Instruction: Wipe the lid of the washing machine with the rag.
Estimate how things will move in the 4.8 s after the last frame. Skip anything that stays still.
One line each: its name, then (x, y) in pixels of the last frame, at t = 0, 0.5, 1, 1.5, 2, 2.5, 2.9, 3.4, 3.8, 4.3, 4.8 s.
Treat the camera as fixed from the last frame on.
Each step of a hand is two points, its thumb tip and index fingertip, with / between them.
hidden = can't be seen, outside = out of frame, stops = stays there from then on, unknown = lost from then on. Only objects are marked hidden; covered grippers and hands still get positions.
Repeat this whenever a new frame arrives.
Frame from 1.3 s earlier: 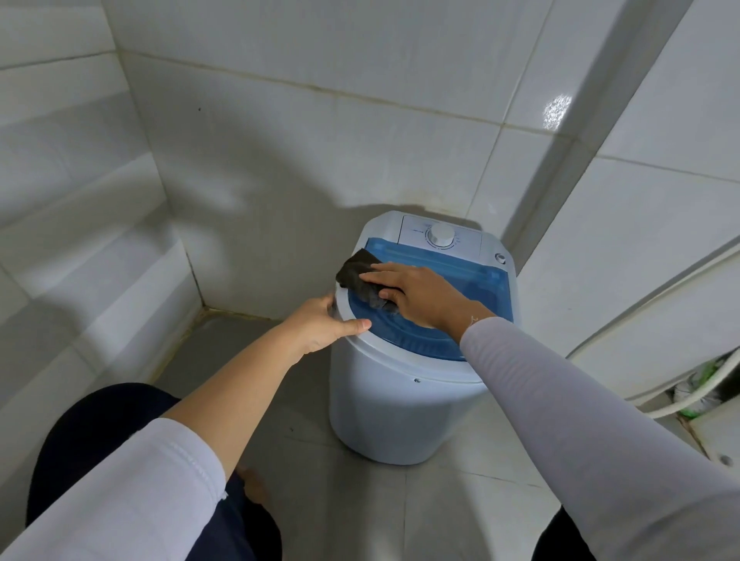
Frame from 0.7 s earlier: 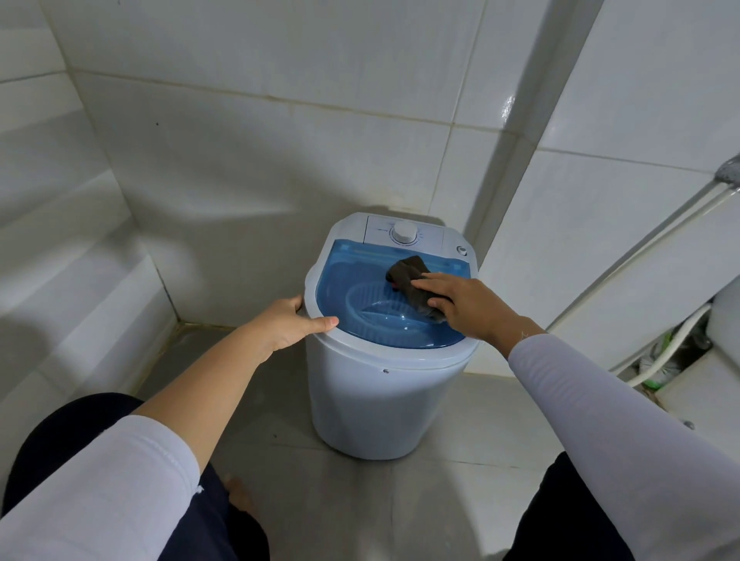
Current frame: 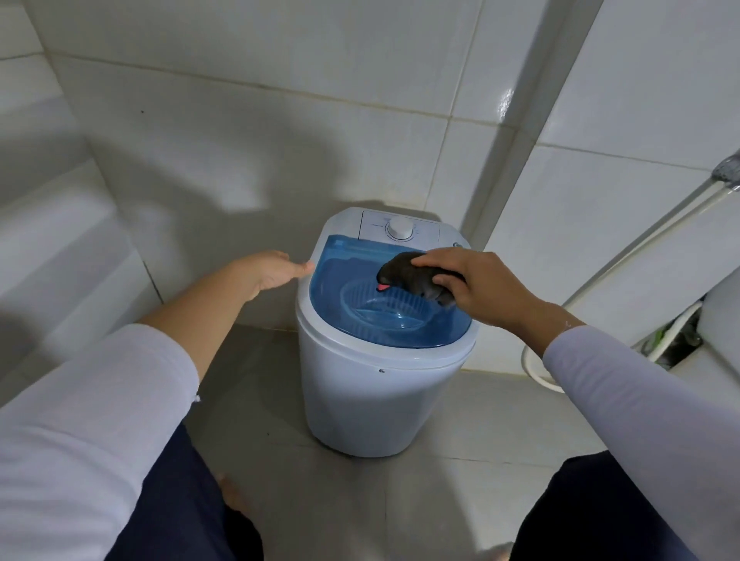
dark gray rag: (414, 278) (297, 302) (308, 299) (367, 305) (427, 316) (350, 302) (344, 339) (426, 332) (433, 277) (375, 266) (408, 281)
left hand: (317, 263)/(289, 255) (318, 267)/(292, 265) (317, 266)/(287, 251) (329, 273)/(301, 258) (328, 274)/(301, 260) (327, 271)/(299, 260) (335, 279)/(310, 270) (333, 279)/(312, 267) (343, 262)/(331, 241) (354, 260)/(354, 248) (405, 253)/(400, 247)
right hand: (442, 277)/(415, 261) (320, 314)/(309, 302) (315, 319)/(301, 298) (376, 329)/(363, 307) (442, 340)/(427, 318) (373, 311)/(346, 285) (370, 351)/(342, 342) (446, 349)/(425, 334) (443, 284)/(428, 260) (377, 272)/(388, 264) (431, 291)/(459, 308)

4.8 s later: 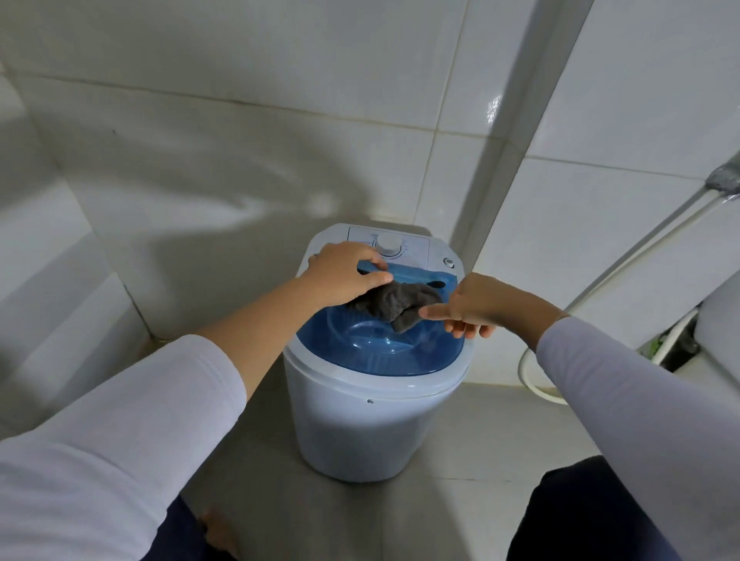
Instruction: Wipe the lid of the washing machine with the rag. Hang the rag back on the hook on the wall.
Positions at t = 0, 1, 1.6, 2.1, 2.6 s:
dark gray rag: (395, 302) (321, 197) (251, 125) outside hidden
left hand: (392, 274)/(386, 266) (299, 145)/(299, 137) (235, 102)/(240, 112) outside unknown
right hand: (420, 313)/(450, 331) (338, 173)/(346, 176) (257, 87)/(270, 76) outside unknown

